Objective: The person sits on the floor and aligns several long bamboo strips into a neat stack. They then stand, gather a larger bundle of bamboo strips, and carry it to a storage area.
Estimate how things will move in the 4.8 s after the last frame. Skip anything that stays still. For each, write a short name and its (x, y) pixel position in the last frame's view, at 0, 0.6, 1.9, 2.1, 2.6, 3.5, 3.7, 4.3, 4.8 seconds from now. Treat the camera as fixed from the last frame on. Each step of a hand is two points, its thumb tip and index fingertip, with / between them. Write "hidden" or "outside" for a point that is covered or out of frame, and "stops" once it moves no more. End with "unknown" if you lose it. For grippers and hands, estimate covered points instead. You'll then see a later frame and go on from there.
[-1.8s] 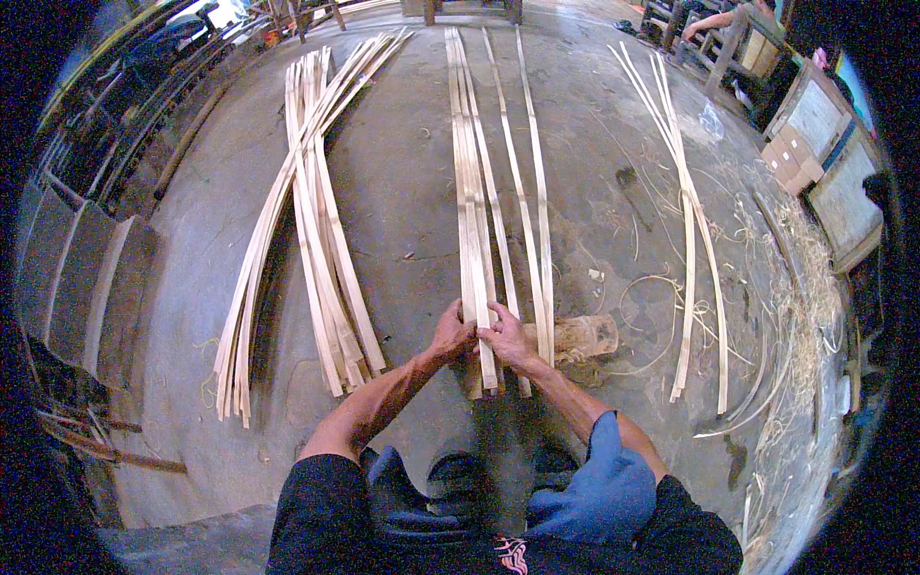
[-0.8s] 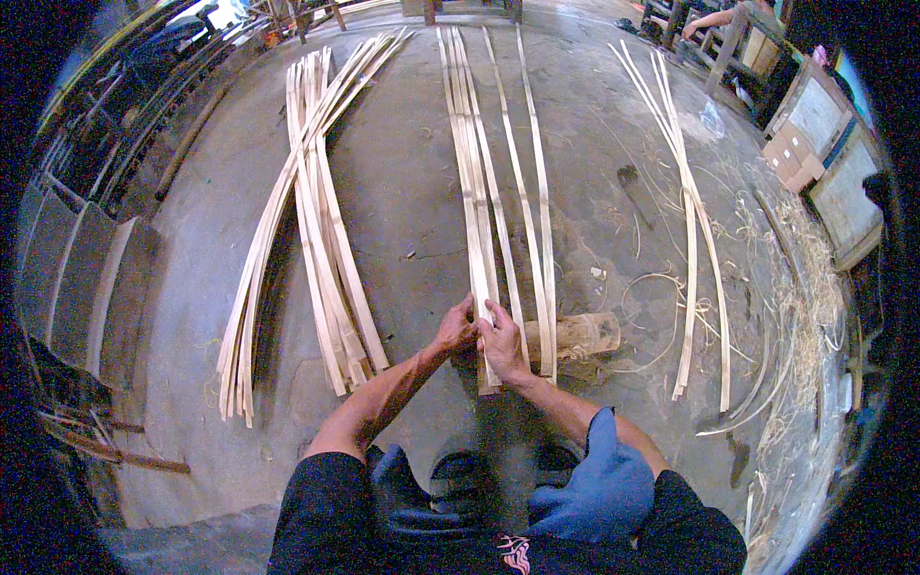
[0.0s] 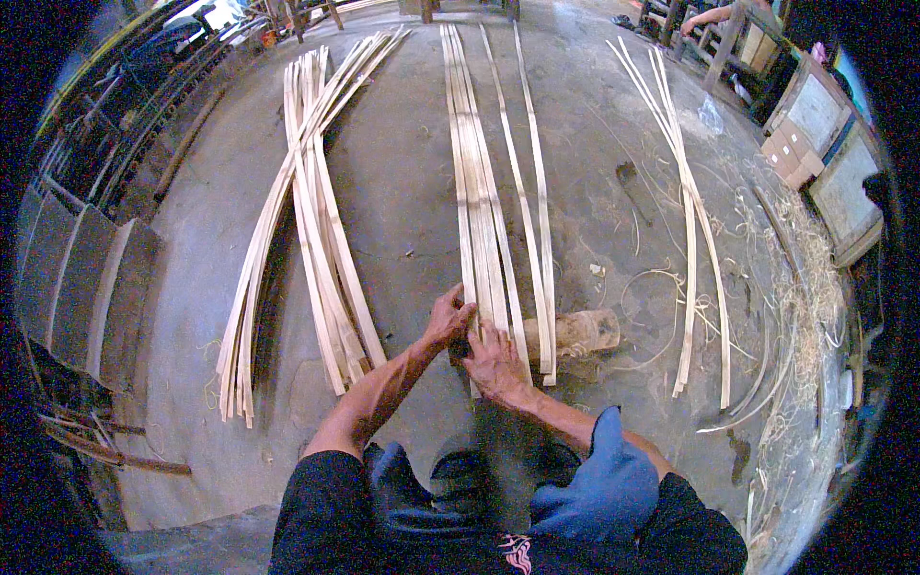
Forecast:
left hand: (473, 304)/(467, 286) (479, 307)/(470, 285) (503, 327)/(489, 290) (523, 353)/(518, 309) (525, 359)/(518, 312) (521, 359)/(515, 309) (522, 358)/(510, 306) (517, 360)/(509, 310) (508, 341)/(506, 308)
right hand: (467, 358)/(475, 328) (480, 356)/(488, 329) (512, 335)/(519, 317) (534, 326)/(543, 306) (529, 325)/(537, 301) (523, 328)/(533, 311) (526, 320)/(534, 303) (512, 310)/(517, 288) (504, 311)/(510, 288)

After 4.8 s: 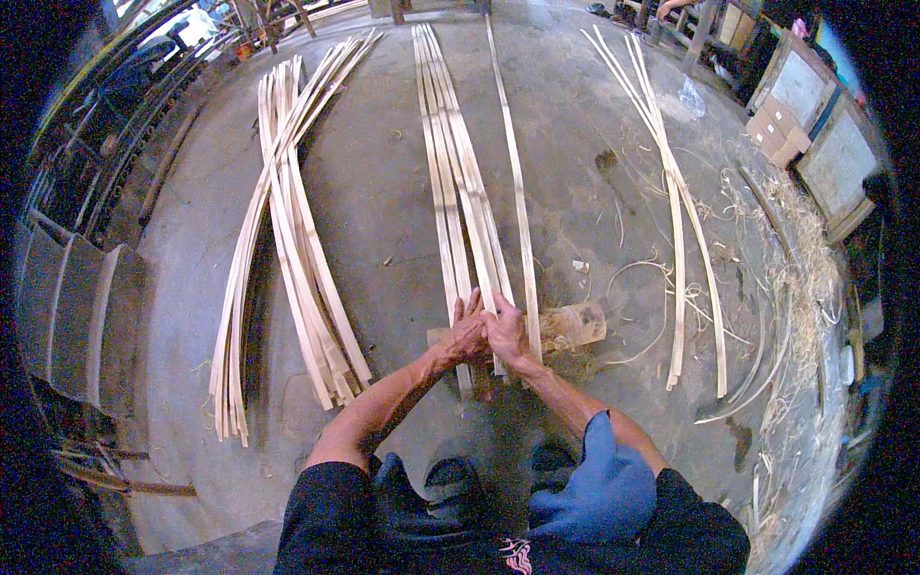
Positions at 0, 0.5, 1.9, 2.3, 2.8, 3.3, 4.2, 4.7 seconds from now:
left hand: (494, 343)/(491, 309) (484, 352)/(475, 306) (481, 353)/(472, 309) (494, 359)/(475, 308) (493, 355)/(473, 308) (495, 355)/(475, 307) (477, 346)/(470, 311) (522, 366)/(521, 322)
right hand: (486, 314)/(491, 290) (486, 336)/(496, 312) (486, 347)/(491, 325) (498, 332)/(506, 309) (494, 331)/(501, 305) (493, 332)/(504, 311) (534, 298)/(531, 295) (539, 301)/(544, 295)

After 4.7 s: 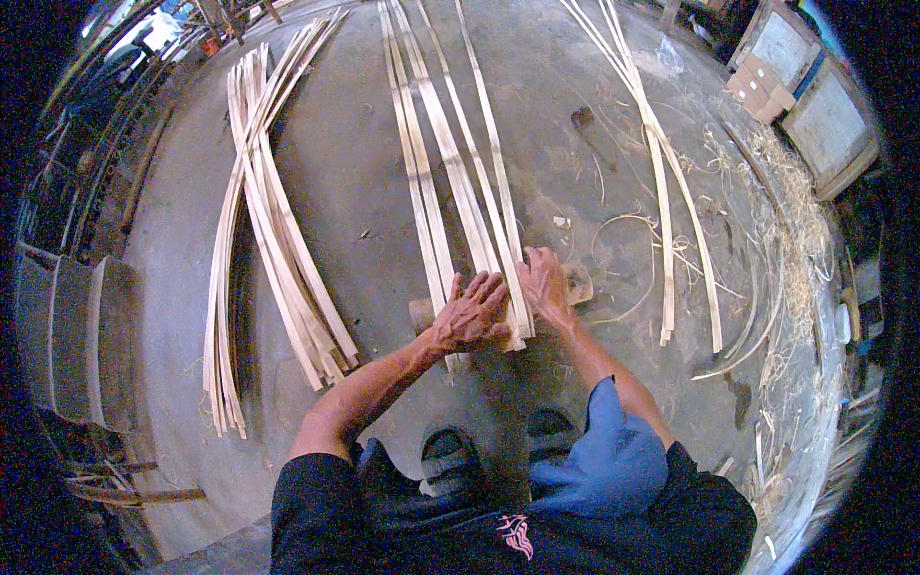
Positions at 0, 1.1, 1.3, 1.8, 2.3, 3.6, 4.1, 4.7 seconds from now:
single long bamboo strip: (499, 165) (488, 154) (486, 152) (487, 152) (488, 144) hidden hidden hidden
left hand: (509, 328)/(504, 283) (502, 328)/(506, 290) (502, 329)/(505, 289) (499, 331)/(498, 291) (526, 336)/(530, 290) (522, 357)/(515, 300) (520, 354)/(509, 299) (491, 348)/(478, 301)
right hand: (521, 261)/(526, 254) (527, 267)/(529, 248) (523, 265)/(526, 246) (521, 268)/(526, 246) (521, 254)/(525, 235) (509, 268)/(513, 248) (506, 265)/(507, 245) (482, 277)/(487, 271)

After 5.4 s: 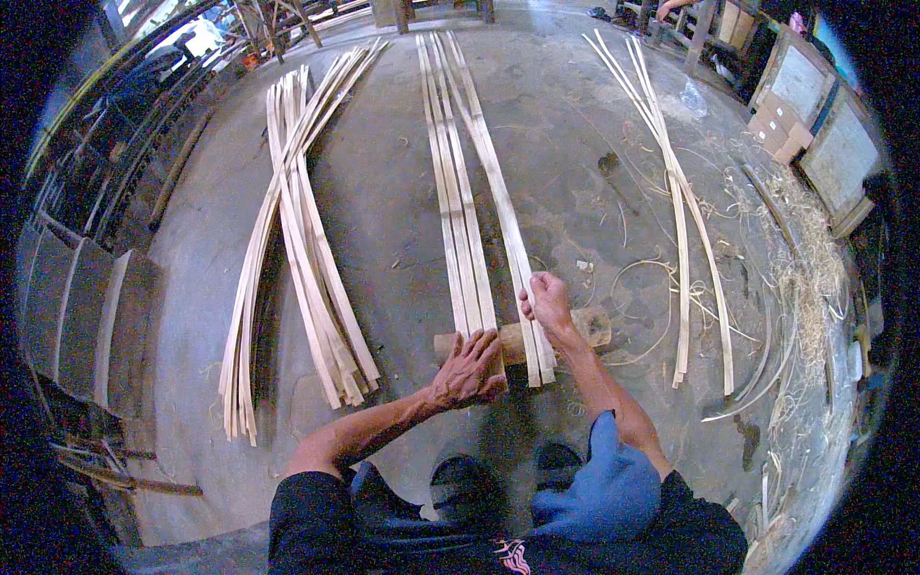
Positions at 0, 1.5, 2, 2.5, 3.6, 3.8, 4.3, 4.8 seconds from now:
bundle of long bamboo strips: (471, 210) (485, 208) (489, 207) (499, 207) stops
left hand: (502, 378)/(496, 339) (505, 369)/(488, 327) (498, 362)/(488, 325) (492, 361)/(485, 331) (479, 343)/(466, 314) (469, 329)/(454, 307) (489, 329)/(485, 310) (481, 336)/(476, 316)
right hand: (527, 278)/(523, 280) (543, 311)/(547, 304) (499, 325)/(499, 300) (560, 275)/(566, 259) (551, 305)/(561, 285) (502, 330)/(506, 303) (494, 330)/(495, 330) (505, 322)/(508, 314)

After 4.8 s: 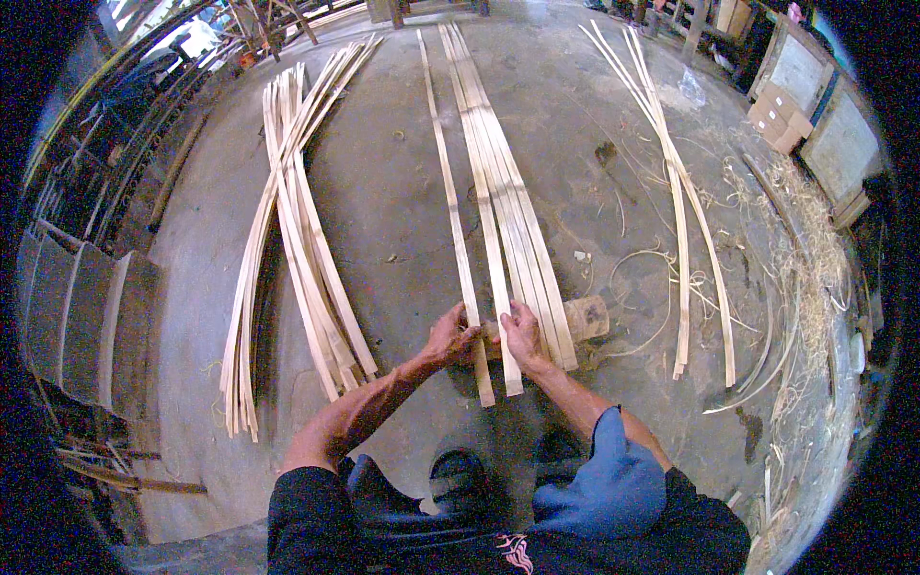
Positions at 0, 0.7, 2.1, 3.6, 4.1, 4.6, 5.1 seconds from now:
bundle of long bamboo strips: (500, 198) (499, 199) (505, 197) (512, 198) (511, 201) (520, 198) (524, 197)
left hand: (479, 328)/(474, 309) (486, 335)/(485, 311) (497, 348)/(498, 316) (548, 377)/(564, 331) (509, 315)/(488, 288) (519, 329)/(509, 298) (553, 373)/(558, 326)
right hand: (502, 314)/(506, 306) (483, 343)/(489, 312) (516, 318)/(527, 293) (569, 334)/(574, 308) (542, 325)/(550, 296) (535, 306)/(548, 275) (572, 310)/(579, 284)

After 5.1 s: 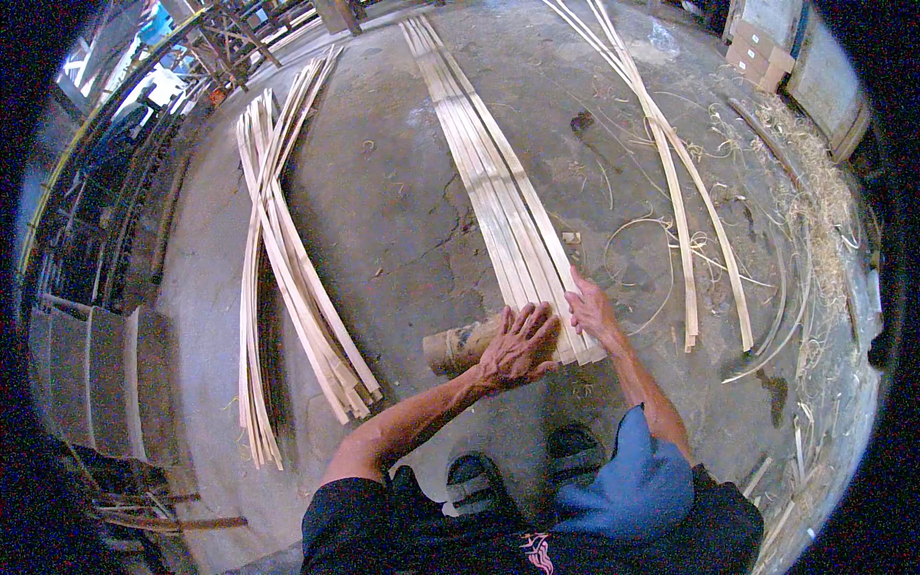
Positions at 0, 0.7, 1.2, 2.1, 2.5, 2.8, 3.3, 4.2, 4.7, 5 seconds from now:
left hand: (555, 365)/(554, 316) (550, 360)/(547, 314) (541, 359)/(541, 312) (554, 357)/(555, 311) (558, 364)/(565, 320) (548, 365)/(559, 325) (553, 370)/(559, 321) (580, 363)/(563, 314) (511, 349)/(514, 319) (480, 313)/(474, 297)
right hand: (567, 296)/(572, 267) (563, 293)/(570, 269) (556, 275)/(563, 255) (558, 283)/(566, 254) (560, 280)/(567, 254) (559, 284)/(565, 256) (557, 282)/(561, 256) (559, 273)/(568, 245) (497, 290)/(505, 264) (491, 312)/(497, 287)

